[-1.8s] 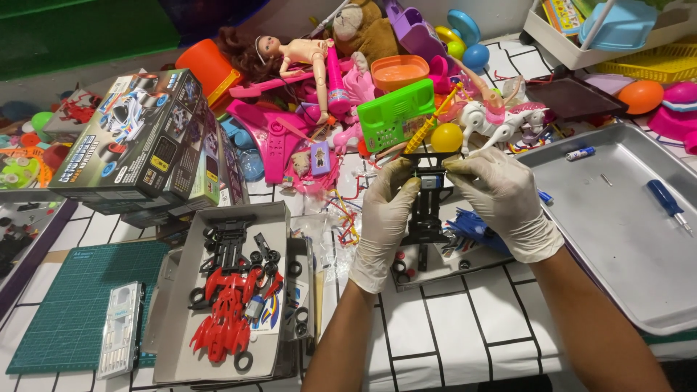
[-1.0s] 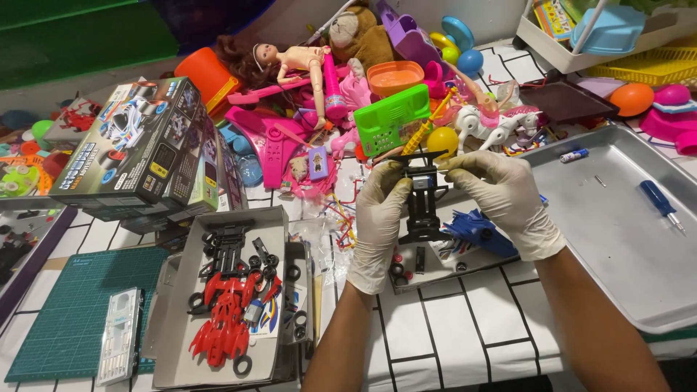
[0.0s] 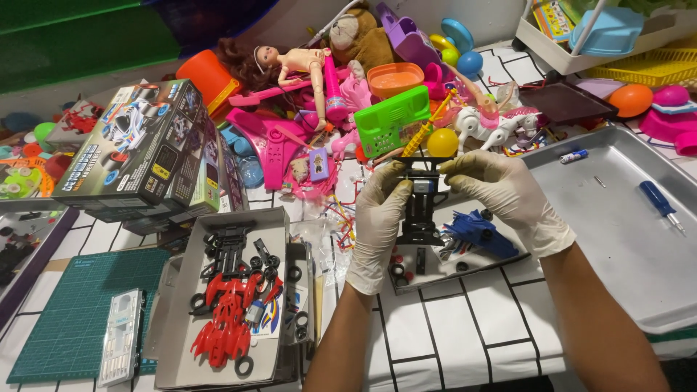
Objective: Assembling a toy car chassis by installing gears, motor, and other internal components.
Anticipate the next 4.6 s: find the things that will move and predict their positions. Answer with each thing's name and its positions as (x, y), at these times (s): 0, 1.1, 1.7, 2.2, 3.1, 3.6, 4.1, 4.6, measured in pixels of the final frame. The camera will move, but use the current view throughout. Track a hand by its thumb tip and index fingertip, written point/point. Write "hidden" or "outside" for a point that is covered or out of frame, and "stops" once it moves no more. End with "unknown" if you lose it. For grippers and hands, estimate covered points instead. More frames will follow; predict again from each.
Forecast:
black toy car chassis with motor: (421, 201) (435, 203) (442, 202) (438, 202) stops
left hand: (410, 179)/(403, 161) (411, 180)/(408, 176) (416, 184)/(412, 181) (412, 179)/(410, 173) stops
right hand: (441, 183)/(441, 169) (450, 174)/(448, 162) (446, 176)/(447, 165) (447, 175)/(447, 160) (445, 173)/(447, 169) (452, 172)/(451, 171) stops

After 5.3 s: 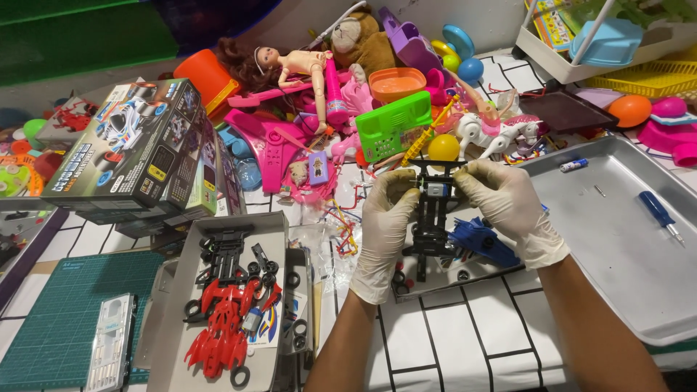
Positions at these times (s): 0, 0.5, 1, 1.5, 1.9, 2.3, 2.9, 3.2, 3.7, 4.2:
left hand: (421, 188)/(411, 172) (420, 188)/(410, 172) (420, 187)/(409, 170) (420, 188)/(411, 172) (420, 186)/(408, 170) (419, 187)/(408, 175) (417, 186)/(413, 174) (413, 188)/(405, 178) (404, 191)/(402, 180) (404, 190)/(402, 178)
right hand: (455, 176)/(455, 180) (460, 181)/(458, 182) (452, 184)/(449, 183) (453, 184)/(450, 184) (451, 181)/(449, 180) (453, 186)/(450, 186) (456, 178)/(454, 175) (445, 184)/(445, 183) (436, 192)/(437, 194) (435, 190)/(438, 193)

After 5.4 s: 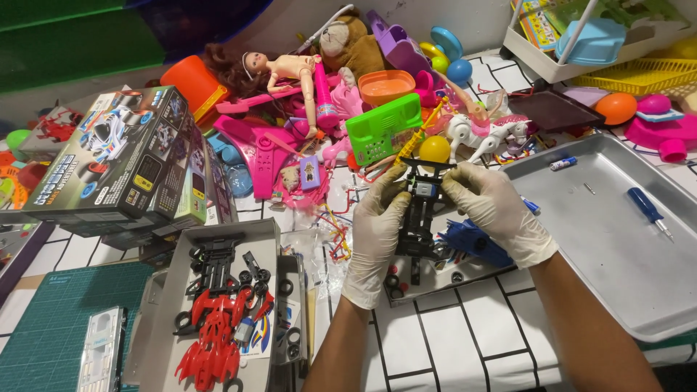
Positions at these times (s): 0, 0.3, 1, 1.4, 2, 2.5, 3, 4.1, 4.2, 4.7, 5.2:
black toy car chassis with motor: (420, 208) (417, 206) (416, 206) (408, 204) (375, 197) (372, 198) (370, 197) (407, 236) (408, 237) (416, 254) (416, 254)
small black toy wheel with tire: hidden hidden hidden hidden hidden hidden hidden (441, 191) (437, 190) (423, 195) (419, 195)
left hand: (415, 194)/(402, 168) (410, 191)/(398, 166) (407, 188)/(395, 164) (394, 184)/(383, 163) (350, 180)/(353, 166) (338, 181)/(359, 169) (341, 183)/(350, 169) (401, 214)/(377, 188) (399, 211)/(376, 187) (418, 200)/(416, 182) (417, 196)/(414, 179)
right hand: (444, 181)/(444, 185) (442, 177)/(441, 185) (444, 179)/(441, 182) (437, 183)/(438, 181) (429, 247)/(431, 235) (419, 231)/(417, 226) (421, 232)/(416, 223) (435, 198)/(429, 184) (429, 198)/(422, 183) (425, 206)/(424, 185) (418, 201)/(418, 184)

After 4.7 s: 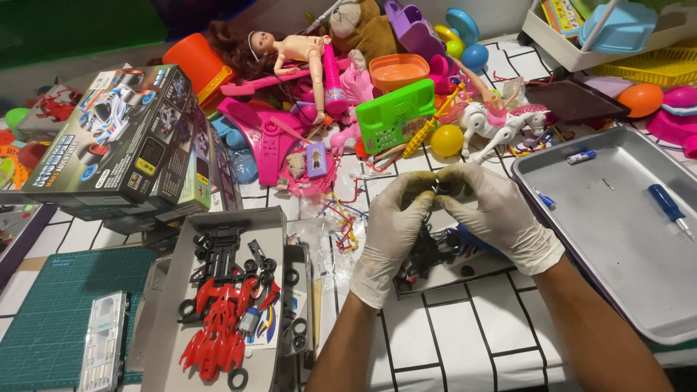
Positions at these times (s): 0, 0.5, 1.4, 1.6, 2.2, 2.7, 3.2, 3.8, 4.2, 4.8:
right hand: (439, 198)/(439, 176) (433, 193)/(434, 175) (439, 193)/(441, 176) (441, 189)/(446, 174) (433, 195)/(442, 175) (435, 191)/(438, 179) (429, 194)/(434, 180) (433, 189)/(440, 179) (433, 192)/(440, 182) (429, 187)/(436, 172)

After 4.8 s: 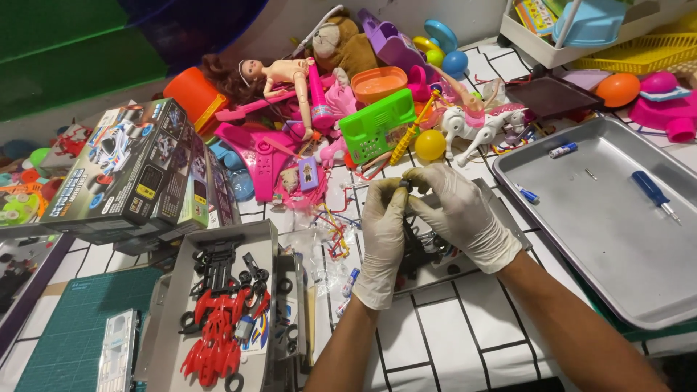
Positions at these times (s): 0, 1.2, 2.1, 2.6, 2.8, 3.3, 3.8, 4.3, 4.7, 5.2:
small black toy wheel with tire: (406, 184) hidden (409, 192) (411, 199) (415, 206) (415, 208) (414, 208) stops
left hand: (403, 189)/(401, 184) (412, 194)/(411, 197) (401, 188)/(395, 182) (407, 197)/(406, 192) (414, 201)/(410, 200) (412, 198)/(407, 200) (411, 198)/(410, 203) (406, 198)/(407, 200) stops
right hand: (402, 191)/(406, 176) (417, 198)/(407, 185) (408, 200)/(407, 182) (422, 200)/(411, 187) (423, 209)/(415, 199) (419, 213)/(413, 200) (419, 209)/(415, 199) (414, 211)/(416, 206) stops

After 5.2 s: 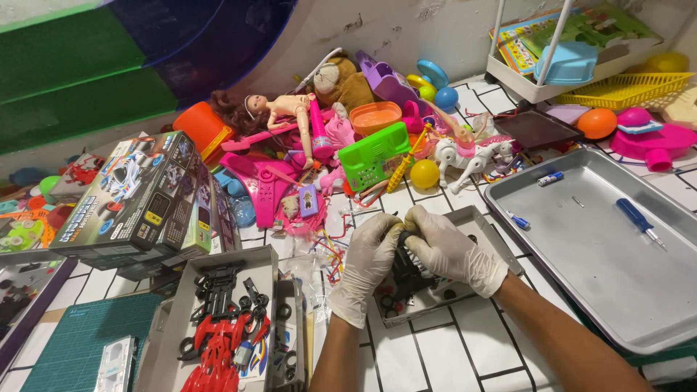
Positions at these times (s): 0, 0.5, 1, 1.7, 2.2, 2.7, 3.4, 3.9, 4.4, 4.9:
black toy car chassis with motor: (405, 271) (405, 271) (405, 271) (405, 271) (405, 271) (405, 271) (405, 271) (405, 271) (395, 250) (377, 244)
small black toy wheel with tire: (404, 234) (402, 233) (405, 221) (405, 219) (405, 218) (403, 222) (408, 221) (419, 212) (422, 211) (411, 210)
left hand: (400, 226)/(402, 228) (392, 219)/(400, 222) (403, 217)/(401, 210) (398, 218)/(394, 209) (400, 216)/(397, 209) (396, 216)/(394, 212) (401, 218)/(397, 211) (389, 231)/(366, 207) (397, 236)/(384, 210) (392, 211)/(372, 190)
right hand: (412, 239)/(412, 232) (413, 233)/(407, 224) (407, 225)/(400, 205) (406, 223)/(405, 212) (400, 222)/(399, 212) (397, 230)/(394, 210) (401, 228)/(400, 215) (414, 223)/(408, 210) (414, 220)/(403, 202) (410, 221)/(407, 199)

